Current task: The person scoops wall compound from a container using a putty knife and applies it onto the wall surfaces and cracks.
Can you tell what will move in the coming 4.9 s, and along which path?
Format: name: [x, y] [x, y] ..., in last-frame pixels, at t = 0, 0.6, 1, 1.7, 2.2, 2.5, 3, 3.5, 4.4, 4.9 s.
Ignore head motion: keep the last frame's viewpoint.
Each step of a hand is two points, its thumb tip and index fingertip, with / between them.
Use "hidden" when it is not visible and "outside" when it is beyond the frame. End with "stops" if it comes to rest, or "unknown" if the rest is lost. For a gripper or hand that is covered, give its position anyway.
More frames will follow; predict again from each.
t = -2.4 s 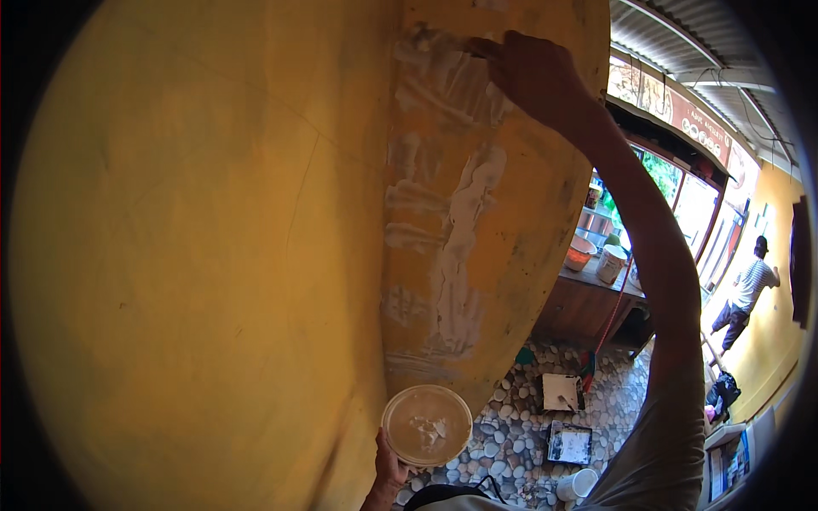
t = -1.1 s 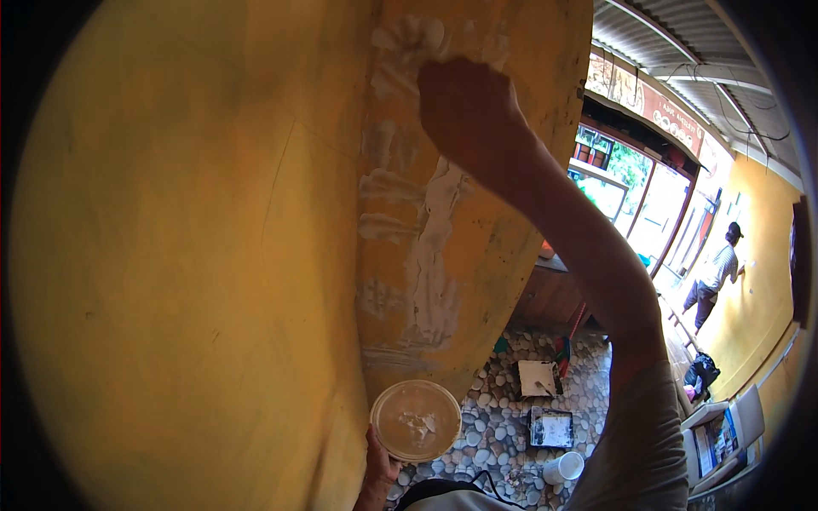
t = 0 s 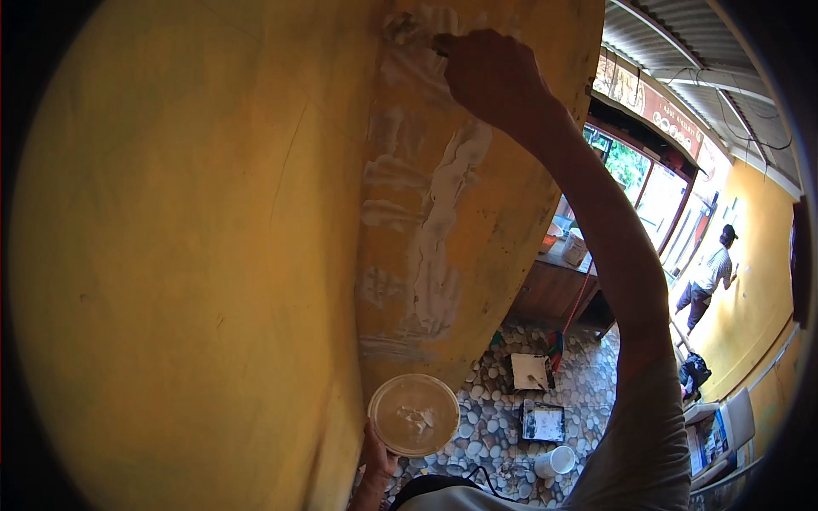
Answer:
round plastic lid with wall compound: [414, 415] [415, 413] [412, 410] [403, 401] [405, 398] [405, 398] stops
putty knife with dark handle: [429, 40] [465, 6] outside outside outside outside outside outside outside [515, 9]
left hand: [369, 419]/[385, 409] [367, 418]/[386, 408] [364, 416]/[382, 406] [357, 410]/[377, 398] [357, 410]/[377, 399] [359, 408]/[377, 396] [362, 404]/[380, 392] stops
right hand: [463, 68]/[447, 49] [465, 67]/[458, 56] [515, 21]/outside [500, 9]/outside outside outside outside outside outside [548, 38]/[532, 18]

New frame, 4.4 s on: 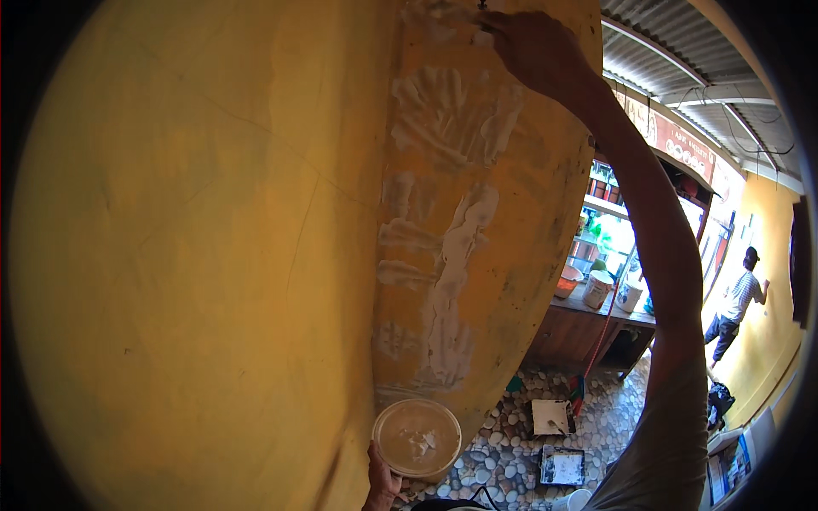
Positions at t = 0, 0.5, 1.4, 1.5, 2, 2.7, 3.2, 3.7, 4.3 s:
round plastic lid with wall compound: [417, 438] [421, 438] [427, 445] [428, 442] [429, 439] [432, 436] [435, 434] [426, 438] [448, 423]
putty knife with dark handle: [464, 18] [515, 65] [552, 88] [567, 120] [499, 433] [481, 448] [483, 443] [469, 446] [497, 439]
left hand: [372, 443]/[389, 433] [375, 441]/[394, 433] [381, 444]/[398, 436] [384, 445]/[393, 436] [384, 442]/[401, 434] [395, 444]/[407, 441] [403, 443]/[409, 440] [403, 444]/[400, 438] [411, 433]/[419, 426]
right hand: [500, 34]/[485, 20] [548, 92]/[532, 72] [583, 128]/[570, 102] [592, 165]/[583, 138] [523, 442]/[514, 430] [508, 452]/[496, 448] [505, 452]/[495, 446] [498, 448]/[485, 445] [516, 445]/[506, 445]

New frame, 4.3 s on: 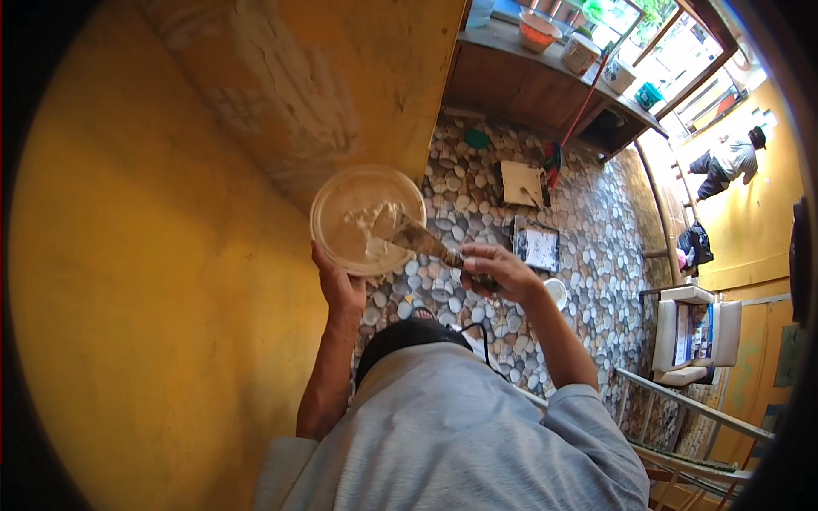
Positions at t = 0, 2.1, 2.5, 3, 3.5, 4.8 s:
round plastic lid with wall compound: [368, 220] [325, 237] [330, 246] [335, 264] [353, 279] [328, 276]
putty knife with dark handle: [438, 250] hidden [450, 246] [423, 328] [407, 407] [306, 429]
left hand: [315, 245]/[330, 228] [289, 265]/[287, 244] [279, 258]/[303, 242] [283, 277]/[298, 255] [303, 311]/[316, 278] [276, 291]/[298, 274]

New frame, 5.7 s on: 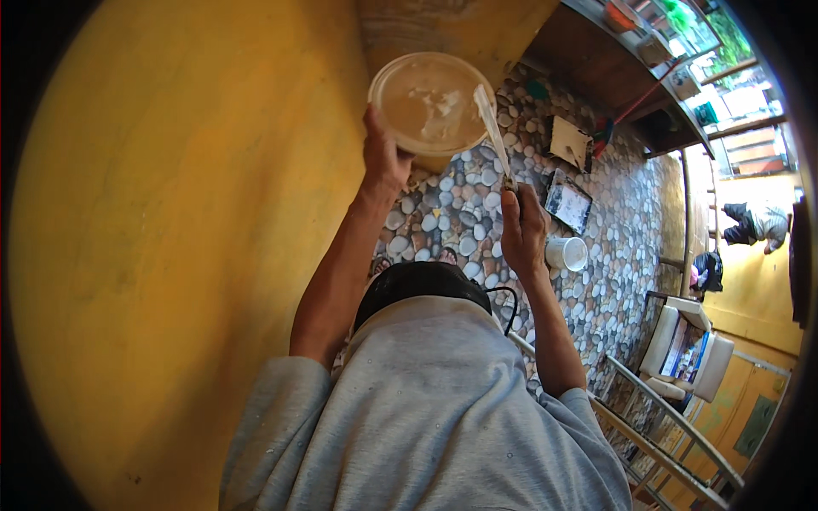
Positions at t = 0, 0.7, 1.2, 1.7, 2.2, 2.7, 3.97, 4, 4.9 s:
round plastic lid with wall compound: [432, 103] [435, 105] [439, 99] [429, 95] [429, 101] [436, 110] [422, 104] [419, 103] [411, 83]
putty knife with dark handle: [500, 153] [526, 169] [502, 172] [514, 171] [510, 170] [532, 155] hidden hidden hidden
left hand: [371, 103]/[399, 94] [375, 108]/[398, 100] [377, 104]/[402, 97] [368, 102]/[392, 93] [367, 108]/[385, 101] [372, 113]/[395, 107] [362, 116]/[386, 103] [358, 112]/[384, 99] [396, 121]/[357, 85]
right hand: [501, 194]/[506, 194] [529, 194]/[538, 195] [519, 191]/[498, 206] [527, 199]/[524, 187] [528, 197]/[533, 175] [550, 182]/[555, 160] unknown

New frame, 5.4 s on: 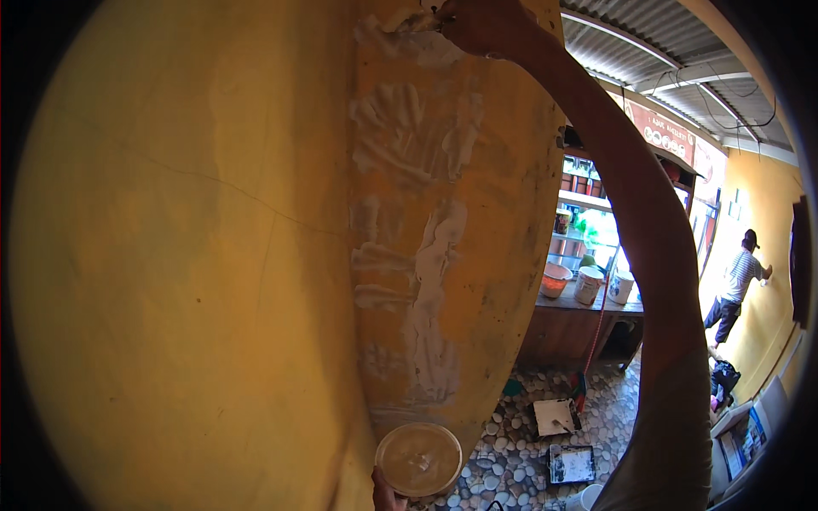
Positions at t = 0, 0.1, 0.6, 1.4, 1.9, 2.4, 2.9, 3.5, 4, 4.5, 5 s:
round plastic lid with wall compound: [418, 459] [421, 457] [425, 456] [419, 411] [423, 432] [424, 441] [406, 437] [408, 449] [409, 452] [418, 447] [418, 445]
putty knife with dark handle: [426, 20] [436, 28] [492, 81] [488, 419] [504, 439] [491, 466] [509, 440] [503, 109] [455, 31] [535, 43] [472, 62]
left hand: [382, 469]/[391, 456] [379, 465]/[398, 454] [381, 463]/[402, 453] [373, 427]/[389, 414] [384, 454]/[394, 440] [384, 469]/[394, 451] [377, 467]/[372, 452] [364, 465]/[381, 450] [366, 466]/[385, 452] [374, 460]/[393, 449] [375, 459]/[392, 446]
right hand: [450, 29]/[465, 28] [460, 39]/[472, 38] [528, 100]/[514, 89] [507, 438]/[499, 424] [523, 455]/[518, 441] [516, 472]/[496, 474] [525, 449]/[515, 454] [534, 148]/[520, 122] [491, 42]/[470, 31] [574, 63]/[553, 51] [498, 92]/[488, 69]

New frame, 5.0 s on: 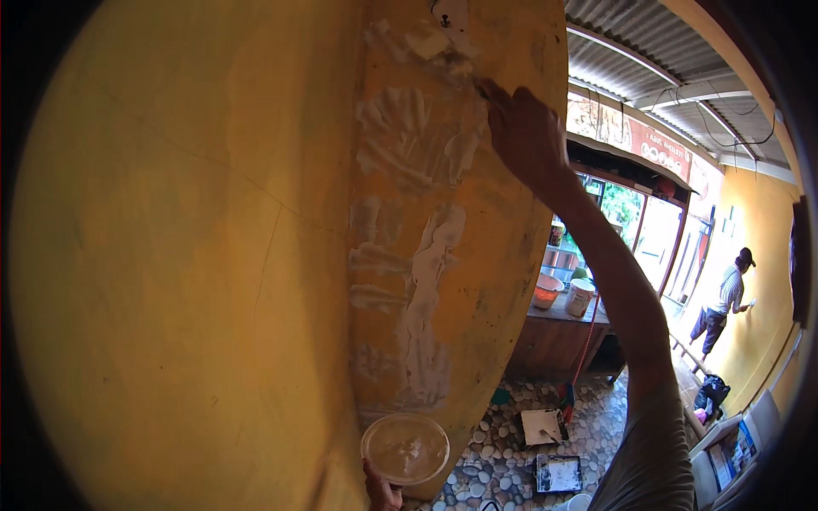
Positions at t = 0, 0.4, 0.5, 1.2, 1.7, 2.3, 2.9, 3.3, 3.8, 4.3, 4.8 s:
putty knife with dark handle: [469, 77] [500, 118] [505, 100] [514, 79] [398, 20] [409, 34] [421, 51] [423, 67] [427, 89] [524, 83] [514, 117]
right hand: [493, 106]/[484, 83] [526, 161]/[517, 131] [531, 144]/[521, 113] [538, 96]/[523, 83] [427, 31]/[413, 16] [406, 104]/[409, 101] [455, 63]/[442, 53] [411, 15]/[403, 9] [455, 93]/[438, 80] [555, 92]/[539, 80] [545, 145]/[532, 130]

